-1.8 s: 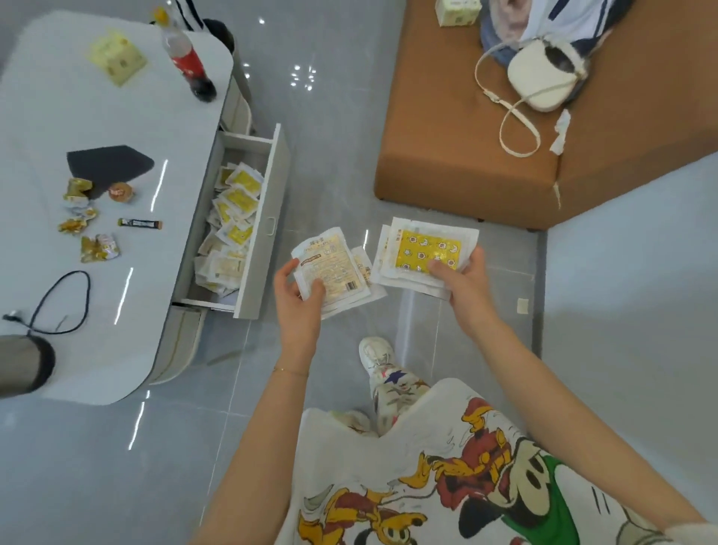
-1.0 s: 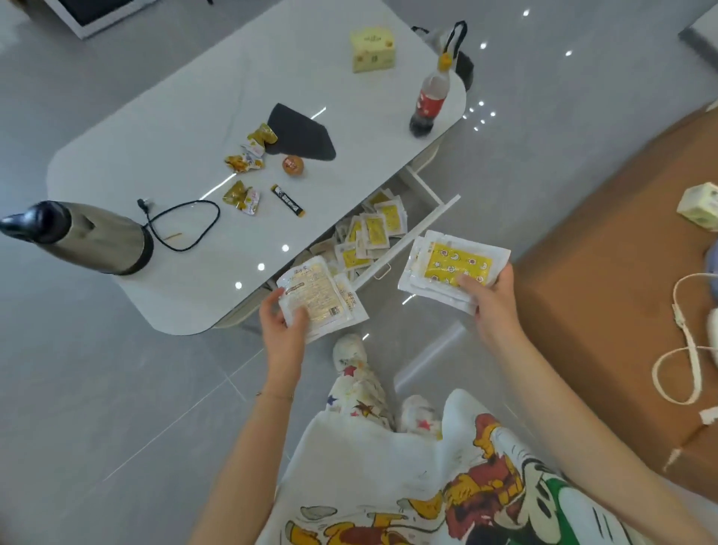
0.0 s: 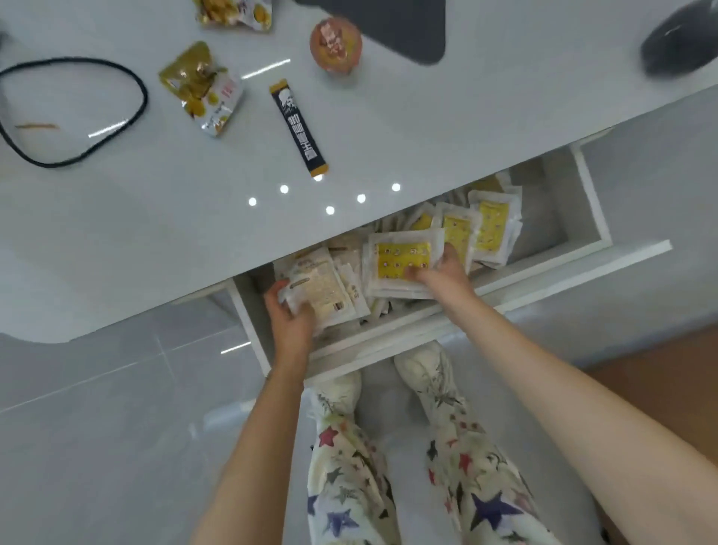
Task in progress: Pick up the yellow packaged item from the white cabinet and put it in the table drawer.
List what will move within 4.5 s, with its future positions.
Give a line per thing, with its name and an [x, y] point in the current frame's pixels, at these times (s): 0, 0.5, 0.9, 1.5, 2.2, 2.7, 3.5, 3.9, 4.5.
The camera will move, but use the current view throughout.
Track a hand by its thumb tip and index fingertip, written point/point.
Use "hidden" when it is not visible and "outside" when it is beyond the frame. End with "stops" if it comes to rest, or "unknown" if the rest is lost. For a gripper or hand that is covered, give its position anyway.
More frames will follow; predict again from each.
left hand: [305, 305]/[287, 281] [323, 304]/[295, 270] [266, 408]/[165, 287] unknown
right hand: [402, 264]/[438, 242] [402, 269]/[425, 216] [446, 328]/[454, 134] unknown

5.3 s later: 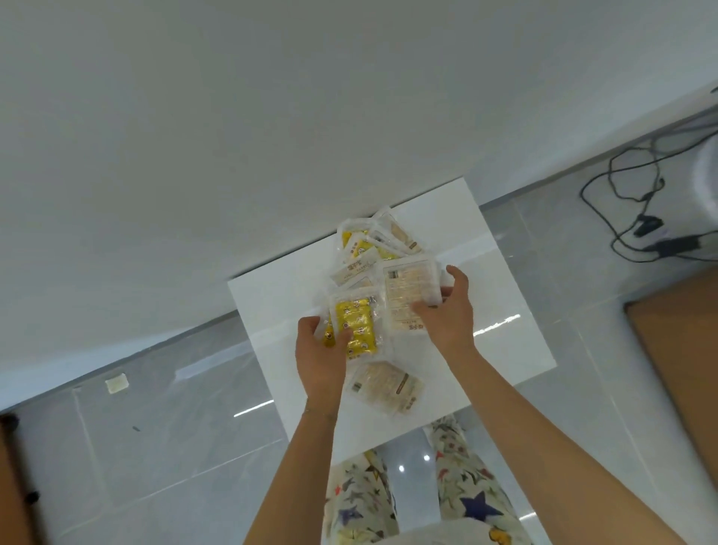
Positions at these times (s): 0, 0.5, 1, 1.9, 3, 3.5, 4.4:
bunch of yellow-front packets: [353, 325] [308, 346] [281, 410] outside hidden hidden hidden
bunch of white packets, beige label on top: [411, 294] [427, 310] [457, 334] outside hidden hidden hidden
left hand: [347, 328]/[328, 323] [298, 353]/[287, 355] [271, 426]/[256, 399] outside unknown
right hand: [414, 302]/[446, 267] [428, 319]/[432, 301] [465, 339]/[481, 283] outside unknown

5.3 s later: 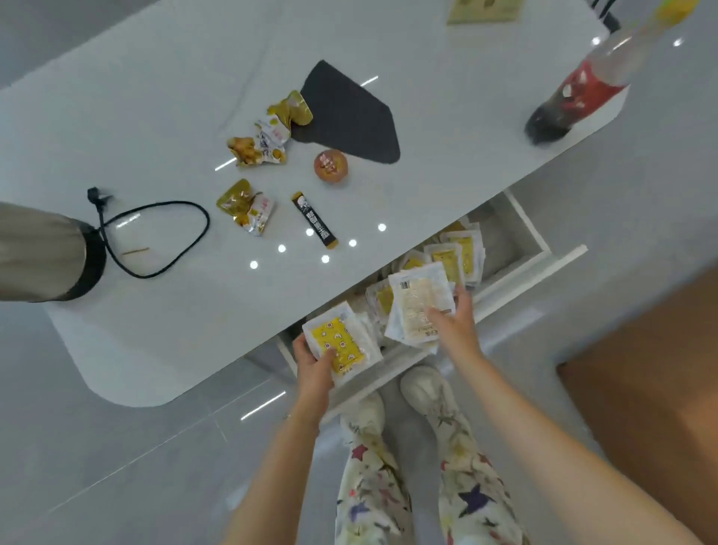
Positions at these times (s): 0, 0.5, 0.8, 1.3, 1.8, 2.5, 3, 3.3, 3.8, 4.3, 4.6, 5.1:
bunch of yellow-front packets: [340, 344] [340, 322] [339, 316] stops
bunch of white packets, beige label on top: [421, 303] [383, 297] stops
left hand: [334, 348]/[315, 330] [337, 323]/[312, 313] [349, 333]/[325, 312] [348, 422]/[287, 379] outside outside unknown
right hand: [429, 309]/[447, 286] [388, 301]/[399, 276] [404, 314]/[401, 275] [451, 354]/[417, 280] outside outside unknown

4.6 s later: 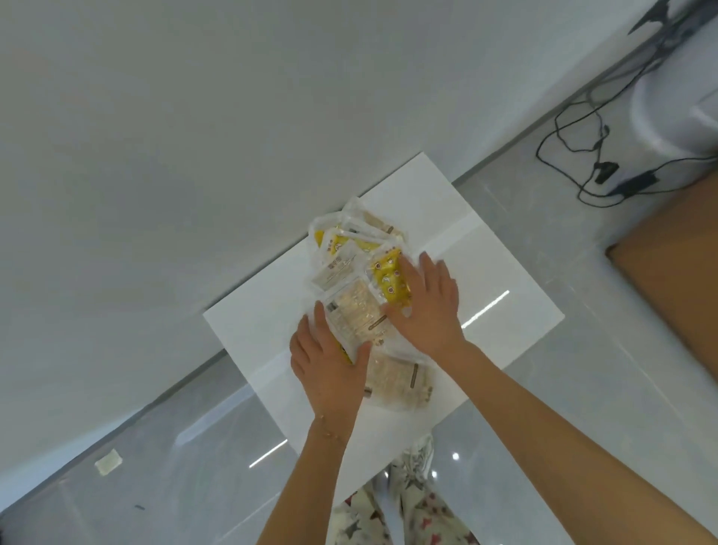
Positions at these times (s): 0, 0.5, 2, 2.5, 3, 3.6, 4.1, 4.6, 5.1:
fanned bunch of beige and yellow packets: [357, 317] [328, 320] [288, 350] [245, 389] outside hidden hidden hidden hidden
fanned bunch of yellow packets: [389, 276] [362, 276] [403, 343] [421, 355] [419, 445] hidden hidden hidden hidden
left hand: [368, 336]/[316, 307] [327, 341]/[277, 307] [275, 364]/[251, 350] [228, 412]/[198, 395] outside unknown
right hand: [381, 304]/[404, 258] [352, 297]/[380, 242] [412, 340]/[425, 318] [441, 357]/[456, 327] [466, 456]/[461, 372] unknown

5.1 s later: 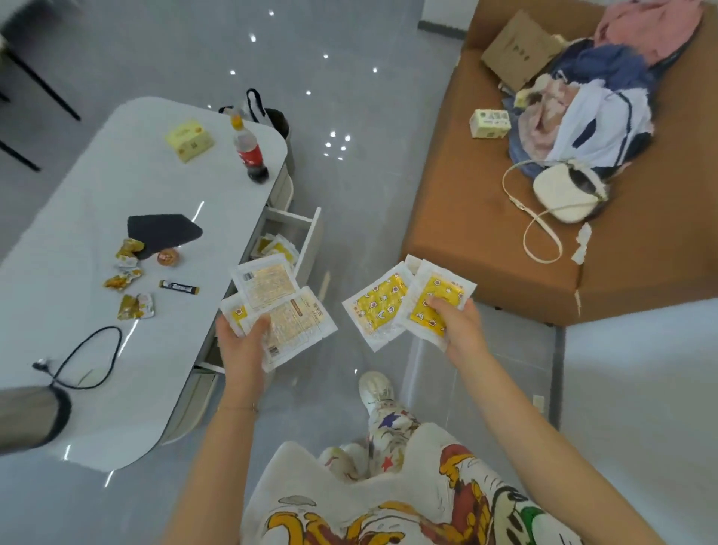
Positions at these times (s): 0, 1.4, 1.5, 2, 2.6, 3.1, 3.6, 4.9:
fanned bunch of beige and yellow packets: [276, 309] [247, 313] [248, 317] [244, 306] [241, 308] [241, 308] hidden hidden
fanned bunch of yellow packets: [409, 302] [278, 245] [278, 249] [270, 257] [247, 257] [247, 257] hidden hidden
left hand: [267, 320]/[249, 311] [239, 316]/[227, 322] [240, 321]/[229, 328] [237, 308]/[221, 319] [227, 292]/[209, 292] [212, 291]/[184, 301] [213, 420]/[168, 460] outside
right hand: [424, 301]/[432, 287] [284, 242]/[284, 234] [282, 244]/[283, 238] [270, 255]/[278, 244] [238, 244]/[222, 230] [210, 250]/[184, 235] [188, 371]/[137, 376] outside

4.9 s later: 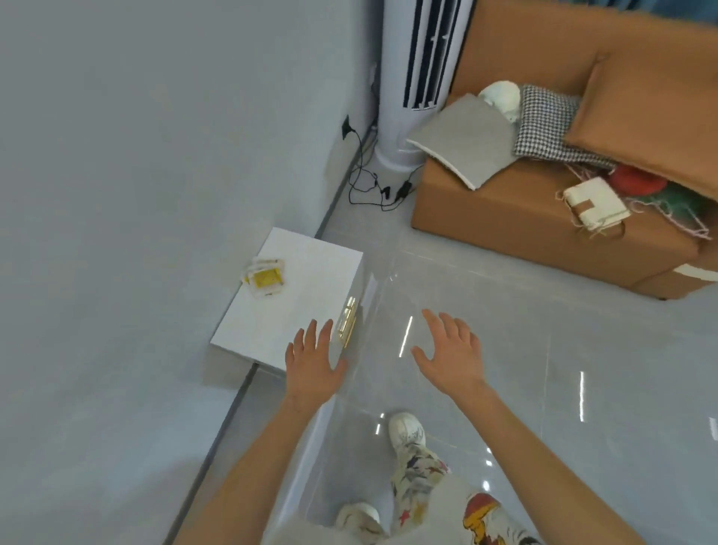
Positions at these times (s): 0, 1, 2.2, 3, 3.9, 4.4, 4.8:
bunch of yellow-front packets: [266, 278] [266, 278] [271, 292] [262, 315] [244, 303] [235, 325] [243, 457]
bunch of white packets, beige label on top: hidden [252, 236] [274, 277] [275, 292] [258, 254] [242, 270] [228, 356]
left hand: [345, 354]/[325, 322] [259, 299]/[237, 294] [269, 300]/[262, 298] [263, 324]/[263, 321] [243, 306]/[224, 318] [233, 330]/[211, 351] [248, 466]/[231, 507]
right hand: [416, 344]/[429, 306] [306, 255]/[304, 234] [280, 290]/[273, 279] [282, 314]/[271, 305] [273, 261]/[266, 248] [258, 271]/[245, 256] [245, 346]/[223, 334]

